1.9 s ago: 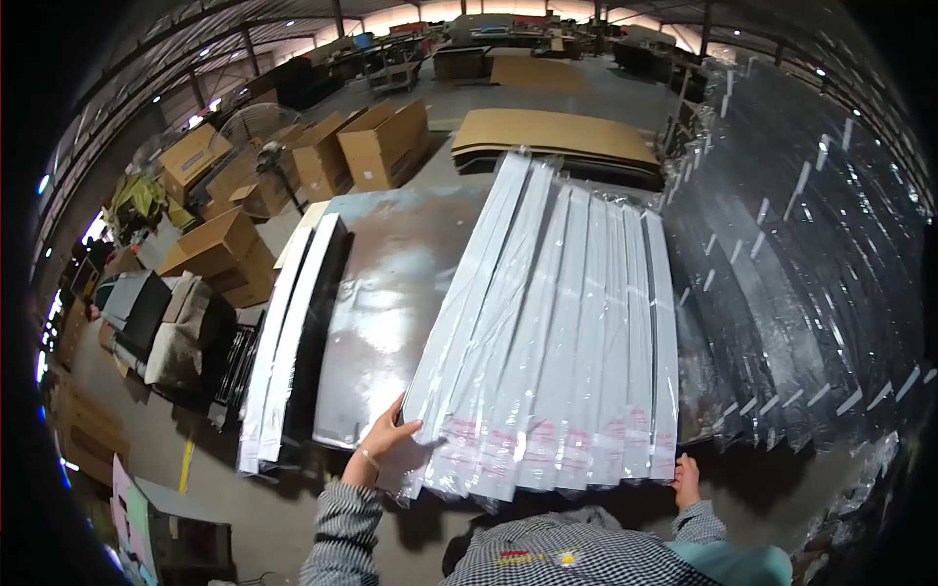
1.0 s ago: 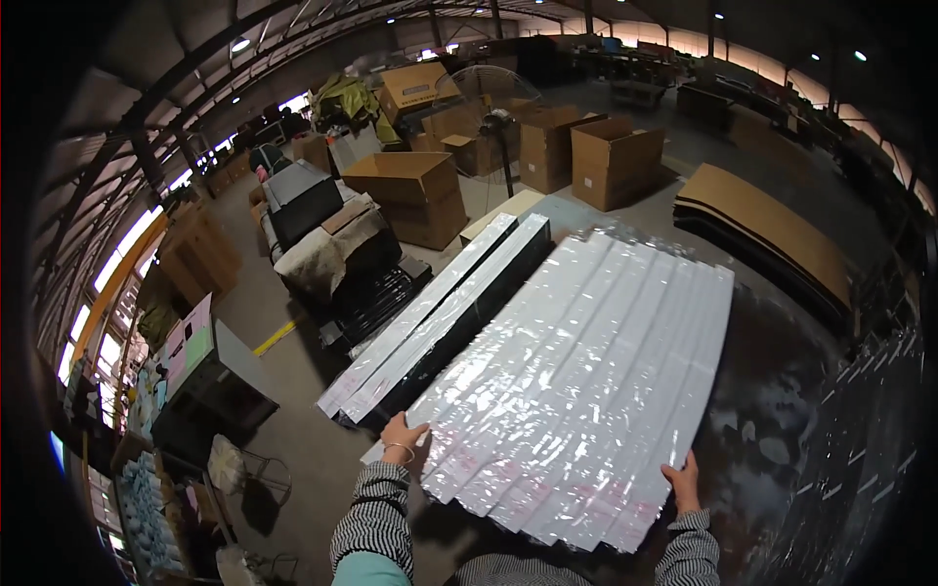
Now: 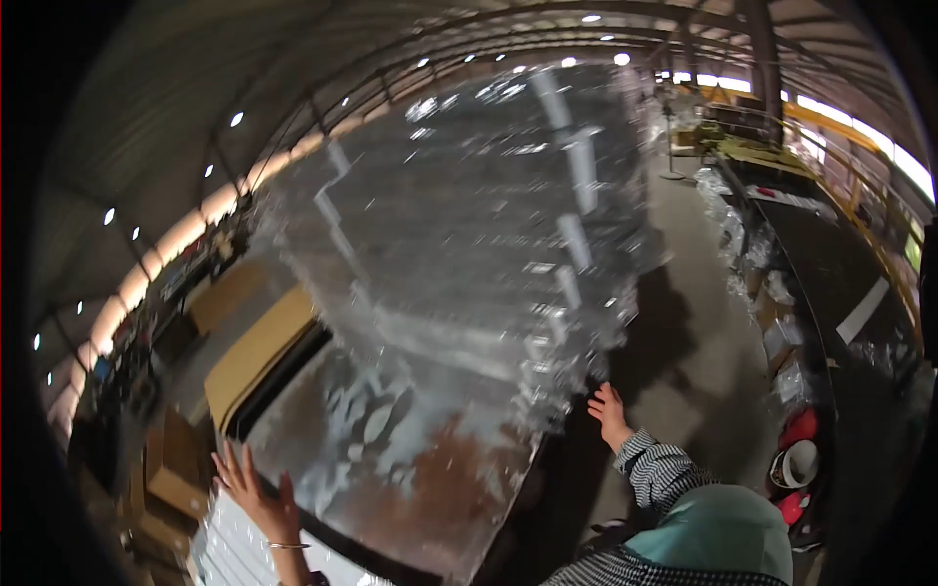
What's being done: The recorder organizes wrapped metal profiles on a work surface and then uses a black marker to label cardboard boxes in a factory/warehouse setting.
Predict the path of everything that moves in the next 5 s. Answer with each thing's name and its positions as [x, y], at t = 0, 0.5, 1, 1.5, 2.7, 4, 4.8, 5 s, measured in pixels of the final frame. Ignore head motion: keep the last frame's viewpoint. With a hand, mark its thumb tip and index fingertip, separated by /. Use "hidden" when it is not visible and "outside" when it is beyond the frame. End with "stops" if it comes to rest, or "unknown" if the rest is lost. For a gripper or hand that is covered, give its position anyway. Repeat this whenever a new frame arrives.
strapped bundle of wrapped dark profiles: hidden [539, 101] [527, 100] [367, 383] [316, 548] outside hidden hidden
left hand: [278, 473]/[243, 445] [457, 83]/[439, 52] [493, 82]/[475, 85] [199, 418]/[229, 323] outside unknown
right hand: [605, 384]/[600, 385] [577, 344]/[577, 347] [564, 363]/[574, 362] [529, 456]/[532, 428] [494, 531]/[480, 520] outside unknown

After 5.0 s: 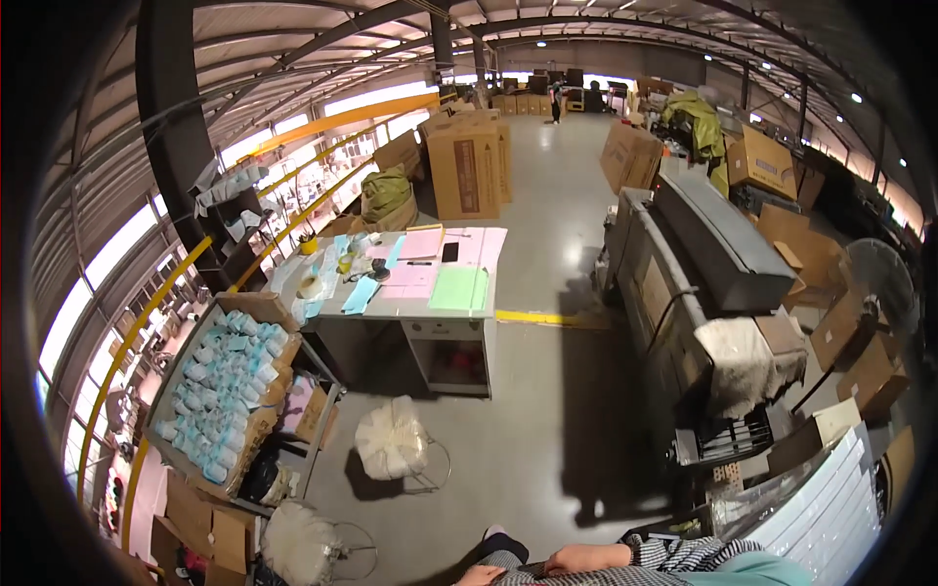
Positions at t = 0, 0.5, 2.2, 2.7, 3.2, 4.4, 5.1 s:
black marker: hidden [424, 231] hidden [528, 136] [518, 116] [490, 127] [489, 127]
black marker cap: hidden hidden hidden hidden [520, 131] [498, 134] [498, 133]
left hand: [499, 573]/[497, 578] [509, 446]/[508, 454] [453, 252]/[444, 254] [528, 147]/[526, 149] [521, 131]/[519, 133] [498, 133]/[497, 134] [498, 133]/[497, 133]
right hand: [546, 577]/[543, 575] [532, 411]/[524, 422] [522, 192]/[518, 193] [529, 147]/[528, 146] [522, 126]/[522, 129] [489, 130]/[489, 129] [488, 128]/[489, 128]

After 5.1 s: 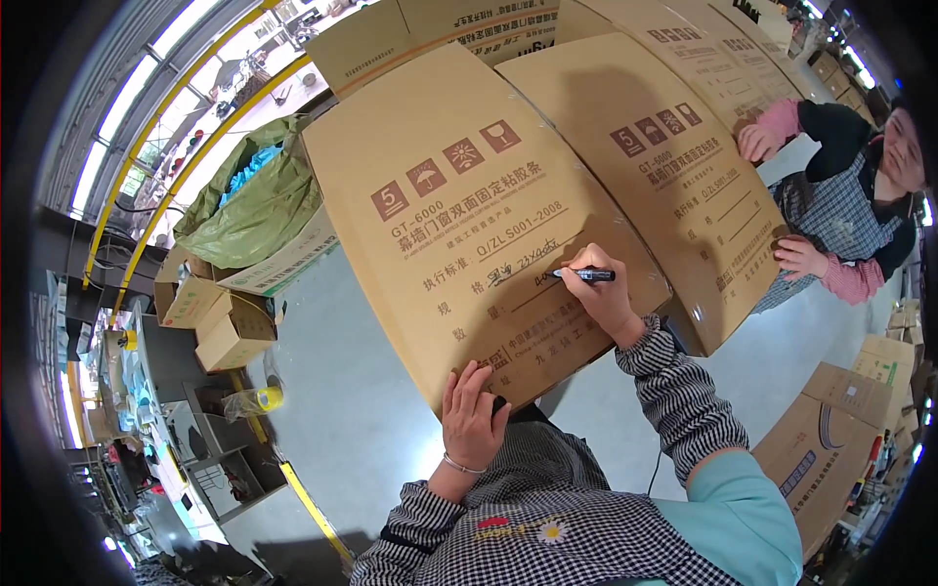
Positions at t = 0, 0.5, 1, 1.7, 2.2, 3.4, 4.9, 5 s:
black marker: [583, 274] [609, 263] [669, 498] [519, 447] outside outside stops
black marker cap: [498, 404] [504, 406] [305, 477] [323, 419] [453, 484] outside stops
large printed cardboard box: [472, 234] [472, 234] [547, 291] [612, 451] [583, 487] outside outside outside
left hand: [506, 405]/[492, 403] [514, 406]/[499, 403] [322, 471]/[321, 448] [331, 420]/[339, 409] [451, 490]/[461, 484] outside stops
right hand: [565, 272]/[577, 275] [589, 268]/[595, 256] [650, 498]/[667, 494] [499, 444]/[523, 439] outside/[684, 585] outside outside outside

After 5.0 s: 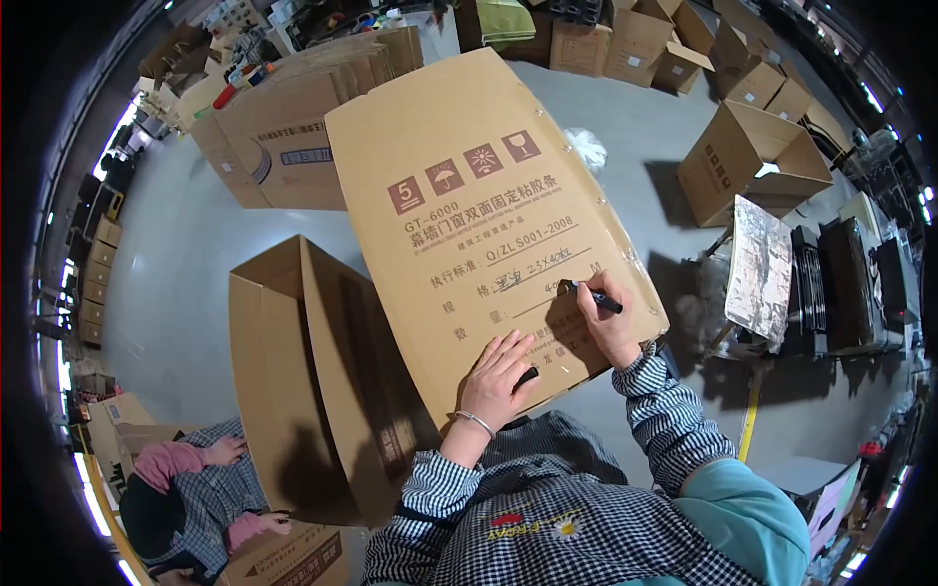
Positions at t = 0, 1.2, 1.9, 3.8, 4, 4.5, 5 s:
black marker: [595, 297] [821, 495] [859, 458] hidden hidden hidden hidden
black marker cap: [526, 377] [789, 449] [854, 443] hidden hidden hidden hidden
large printed cardboard box: [487, 234] [639, 366] hidden hidden hidden hidden hidden
left hand: [536, 376]/[524, 371] [787, 453]/[790, 440] [854, 450]/[851, 450] [902, 369]/[901, 372] [901, 356]/[898, 361] [901, 346]/[892, 345] [904, 353]/[894, 352]
right hand: [581, 288]/[589, 292] [830, 487]/[823, 476] [862, 456]/[862, 456] [892, 437]/[891, 438] [913, 366]/[914, 364] [904, 349]/[908, 338] [905, 373]/[909, 359]

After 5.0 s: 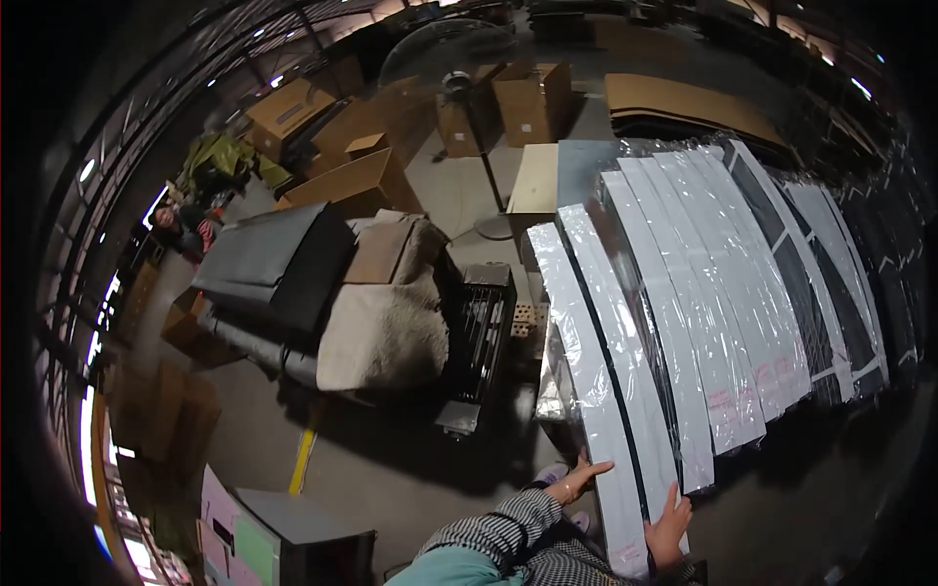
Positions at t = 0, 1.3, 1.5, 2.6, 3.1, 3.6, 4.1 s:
pair of wrapped white profiles: [613, 378] [493, 336] [480, 318] hidden hidden hidden hidden
pair of wrapped white profiles: hidden hidden [667, 315] [663, 333] [650, 367] [563, 403] [516, 372]
left hand: [611, 466]/[591, 455] [433, 372]/[445, 371] [514, 403]/[525, 408] [646, 482]/[642, 467] [663, 444]/[634, 428] [587, 445]/[564, 448] [514, 399]/[512, 414]
right hand: [649, 527]/[682, 487] [558, 384]/[557, 354] [707, 460]/[719, 455] [693, 486]/[724, 450] [700, 501]/[728, 459] [682, 456]/[669, 416] [612, 393]/[589, 360]

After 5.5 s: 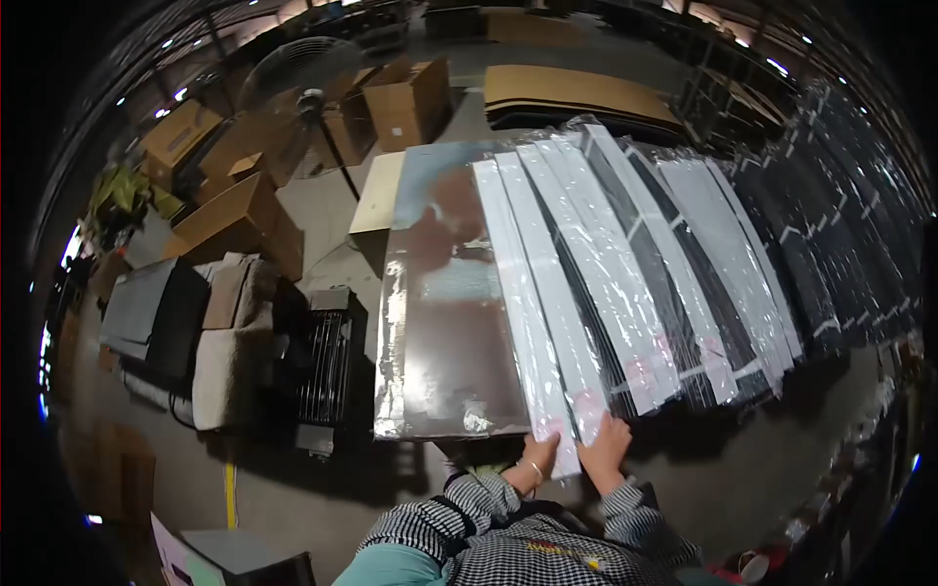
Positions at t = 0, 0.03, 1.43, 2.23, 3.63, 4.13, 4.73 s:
pair of wrapped white profiles: [539, 300] [543, 308] [357, 390] [343, 363] hidden hidden hidden
pair of wrapped white profiles: [604, 264] [604, 264] [604, 264] [604, 264] [595, 337] [451, 370] [359, 401]
left hand: [558, 438]/[540, 431] [565, 446]/[545, 437] [371, 414]/[388, 415] [353, 401]/[374, 401] [606, 432]/[575, 420] [513, 445]/[479, 432] [378, 417]/[381, 423]
right hand: [583, 441]/[609, 413] [587, 448]/[611, 422] [441, 412]/[410, 377] [463, 365]/[473, 340] [620, 438]/[653, 402] [586, 476]/[590, 422] [448, 414]/[419, 373]

